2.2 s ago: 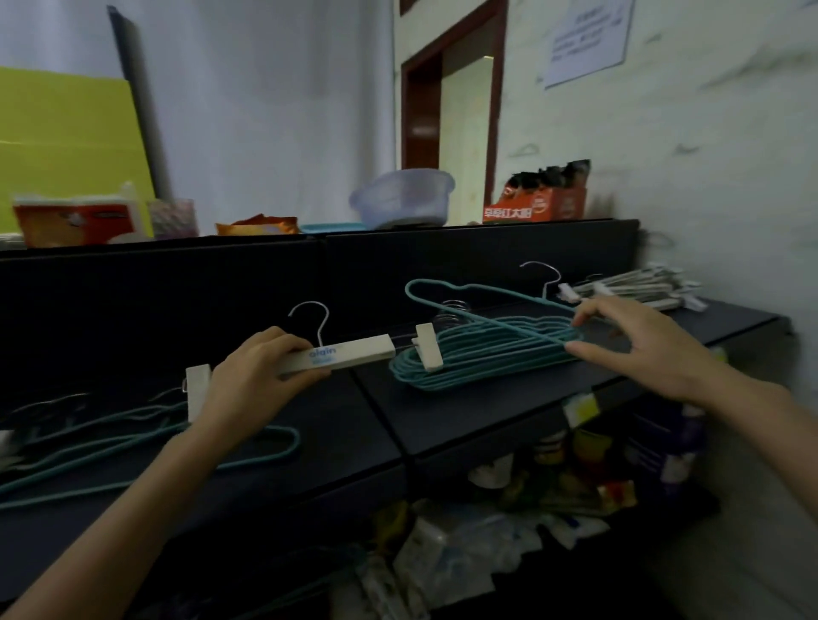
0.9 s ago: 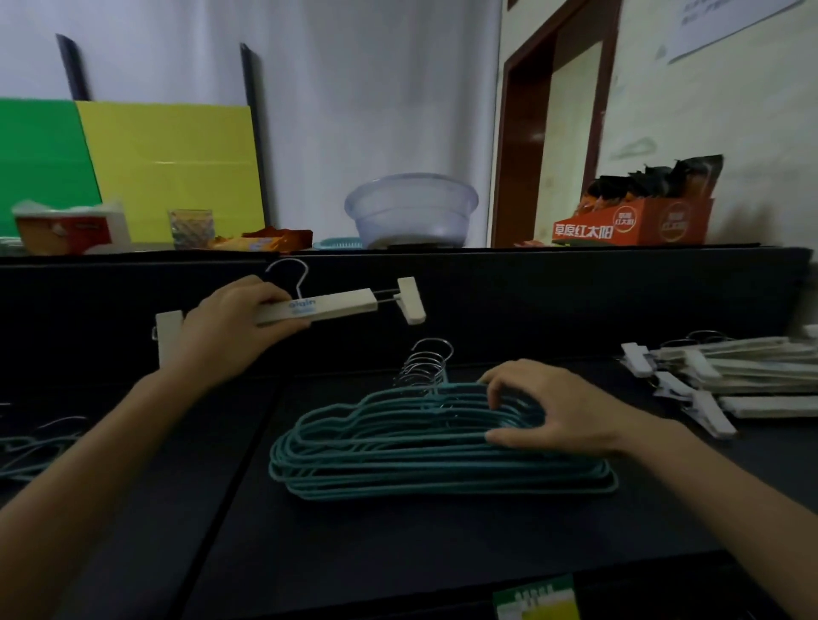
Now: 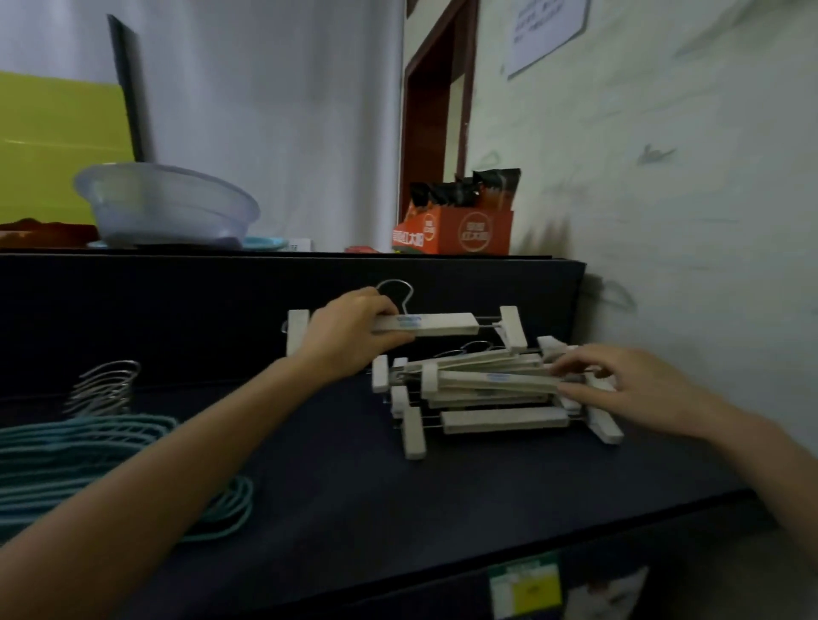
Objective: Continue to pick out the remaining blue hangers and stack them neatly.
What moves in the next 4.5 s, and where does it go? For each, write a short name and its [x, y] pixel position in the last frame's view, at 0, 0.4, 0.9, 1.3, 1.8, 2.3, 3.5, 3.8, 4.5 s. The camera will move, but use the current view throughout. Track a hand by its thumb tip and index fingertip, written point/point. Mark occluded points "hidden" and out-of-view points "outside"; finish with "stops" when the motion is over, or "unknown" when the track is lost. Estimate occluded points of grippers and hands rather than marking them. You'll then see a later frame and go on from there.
white clip hanger: [406, 325] [483, 336] [481, 349] hidden hidden hidden hidden hidden hidden
left hand: [415, 331]/[400, 314] [484, 338]/[469, 332] [404, 324]/[398, 325] [34, 402]/[37, 397] outside unknown
right hand: [552, 387]/[542, 375] [617, 377]/[605, 366] [503, 355]/[489, 343] [261, 394]/[249, 372] outside outside outside outside outside

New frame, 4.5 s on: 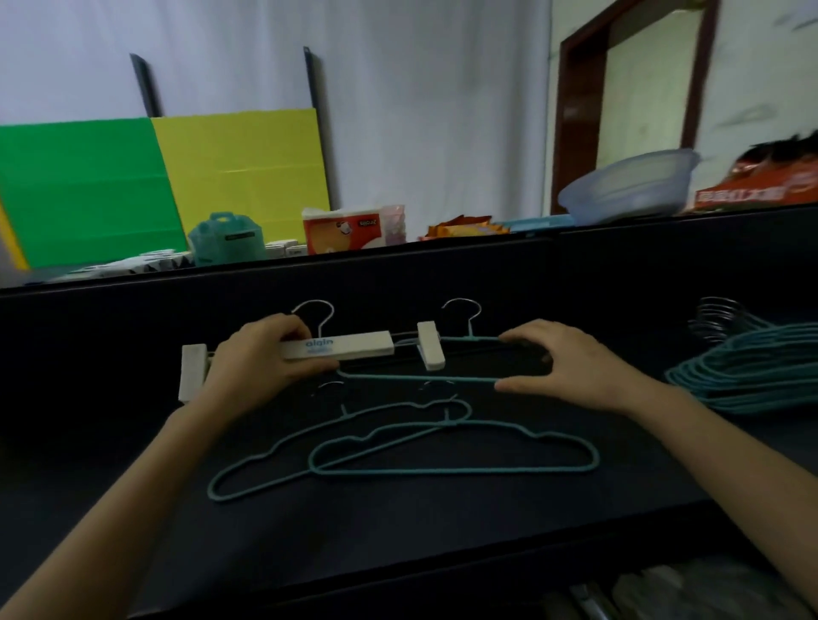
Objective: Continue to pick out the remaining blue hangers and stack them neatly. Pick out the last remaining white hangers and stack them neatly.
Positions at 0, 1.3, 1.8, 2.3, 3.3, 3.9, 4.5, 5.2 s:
white clip hanger: [316, 348] [721, 312] [734, 293] outside outside hidden hidden hidden
teal wire hanger: [456, 359] outside [811, 342] hidden hidden hidden hidden hidden
left hand: [333, 362]/[309, 344] [775, 323]/[710, 311] [765, 304]/[738, 292] outside outside outside outside [590, 574]/[553, 571]
right hand: [494, 384]/[490, 334] outside outside/[817, 315] outside outside outside outside [615, 462]/[576, 435]

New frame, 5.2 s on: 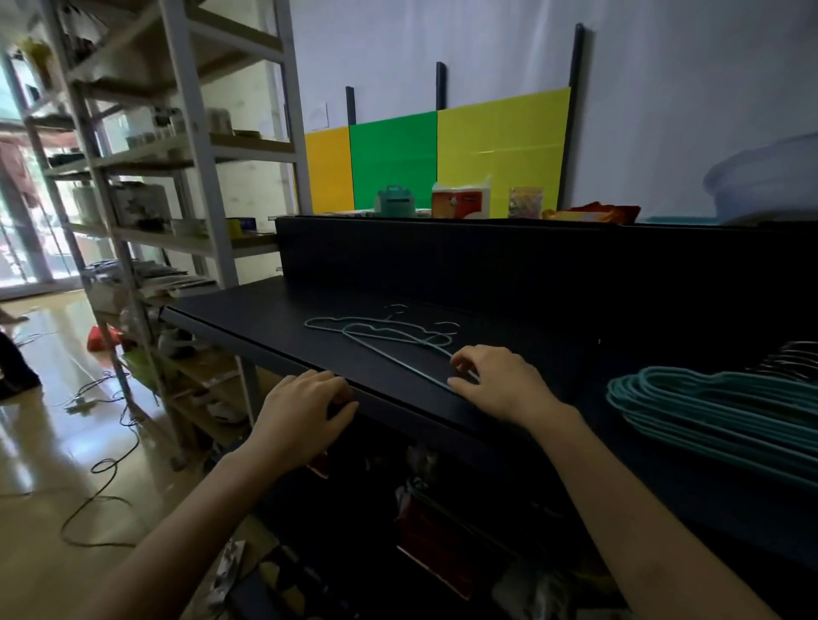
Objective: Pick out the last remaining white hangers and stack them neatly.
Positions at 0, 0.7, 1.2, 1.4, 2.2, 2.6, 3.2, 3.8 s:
teal wire hanger: [377, 329] [377, 329] [380, 330] [374, 328] [500, 308] [784, 390] outside hidden
teal wire hanger: [415, 357] [404, 348] [430, 330] [441, 317] [677, 322] outside outside outside
left hand: [361, 395]/[355, 390] [356, 328]/[349, 306] [367, 331]/[368, 314] [364, 329]/[365, 315] [477, 319]/[484, 284] [807, 413]/[743, 342] [797, 400]/[735, 350] [656, 350]/[680, 381]
right hand: [444, 377]/[447, 359] [401, 358]/[436, 341] [417, 341]/[456, 328] [428, 337]/[468, 327] [705, 394]/[751, 380] outside outside outside

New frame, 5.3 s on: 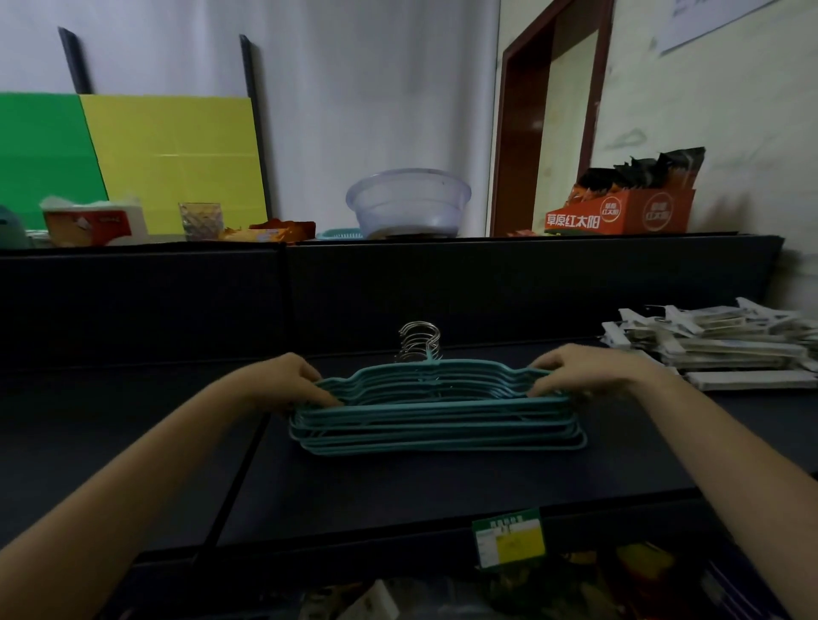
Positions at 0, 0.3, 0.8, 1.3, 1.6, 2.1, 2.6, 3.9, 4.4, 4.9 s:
left hand: [339, 403]/[333, 406] [324, 408]/[323, 387] [330, 400]/[334, 391] [333, 401]/[330, 402] [343, 411]/[334, 407] [335, 408]/[327, 412] [326, 410]/[308, 412] [339, 365]/[360, 383] [341, 411]/[326, 402] [334, 404]/[329, 398]
right hand: [527, 394]/[520, 388] [529, 405]/[533, 394] [541, 399]/[543, 392] [523, 408]/[523, 396] [518, 405]/[528, 395] [532, 409]/[550, 401] [539, 404]/[551, 397] [564, 361]/[531, 391] [553, 408]/[559, 408] [543, 406]/[560, 399]

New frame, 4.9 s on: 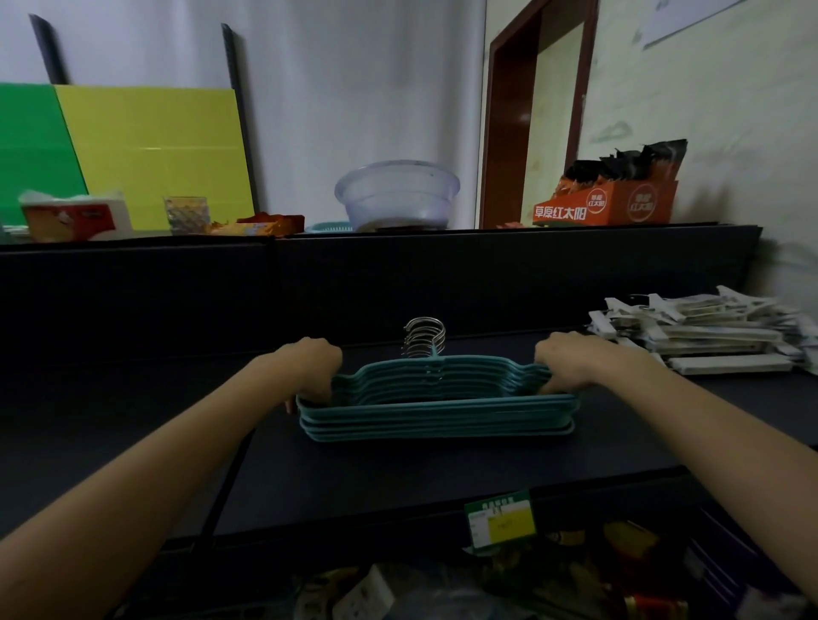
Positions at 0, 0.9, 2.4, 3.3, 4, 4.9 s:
white clip hanger: hidden hidden hidden hidden [723, 297] [750, 301]
stack of teal hangers: [437, 400] [436, 398] [404, 398] [384, 394] stops
left hand: [327, 396]/[321, 390] [335, 396]/[321, 400] [274, 365]/[306, 376] [281, 344]/[290, 337] [639, 291]/[613, 290] [684, 301]/[654, 306]
right hand: [532, 393]/[549, 386] [522, 392]/[530, 386] [525, 351]/[500, 369] [541, 357]/[520, 364] [738, 290]/[717, 282] [756, 304]/[735, 303]

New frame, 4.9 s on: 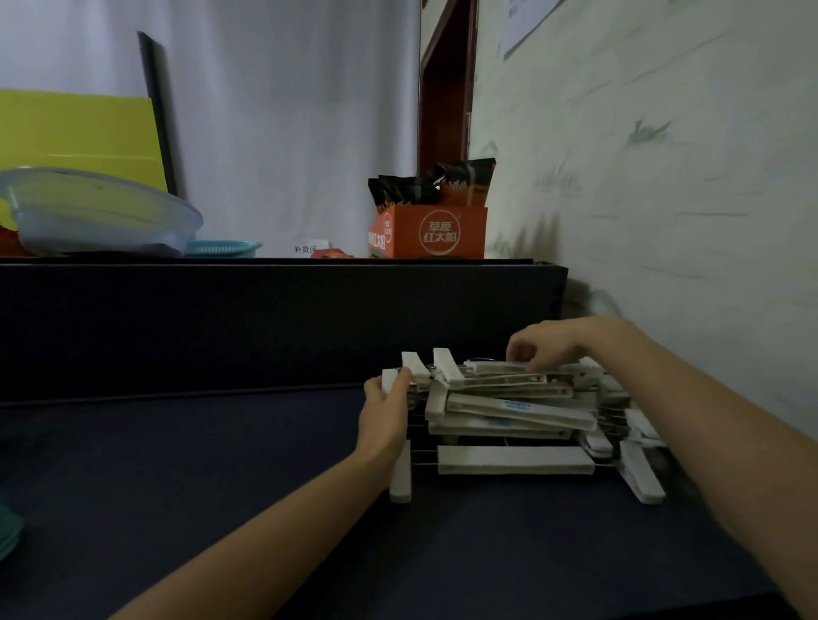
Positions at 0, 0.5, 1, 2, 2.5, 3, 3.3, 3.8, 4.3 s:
white clip hanger: hidden hidden [491, 372] [193, 394] [95, 448] [135, 435] [113, 439] stops
white clip hanger: [516, 367] [534, 317] [574, 289] [411, 277] [346, 310] [281, 395] [229, 450] [224, 450] [235, 449]
left hand: [401, 368]/[391, 368] [411, 373]/[379, 337] [469, 369]/[439, 379] [219, 386]/[212, 378] [174, 429]/[172, 423] [178, 427]/[188, 410] [186, 402]/[191, 397] [194, 386]/[203, 383] [332, 381]/[342, 375]
right hand: [520, 372]/[502, 368] [533, 322]/[519, 311] [571, 297]/[560, 282] [412, 288]/[403, 266] [345, 319]/[333, 297] [277, 402]/[271, 378] [218, 456]/[213, 425] [218, 454]/[216, 420] [461, 394]/[459, 381]

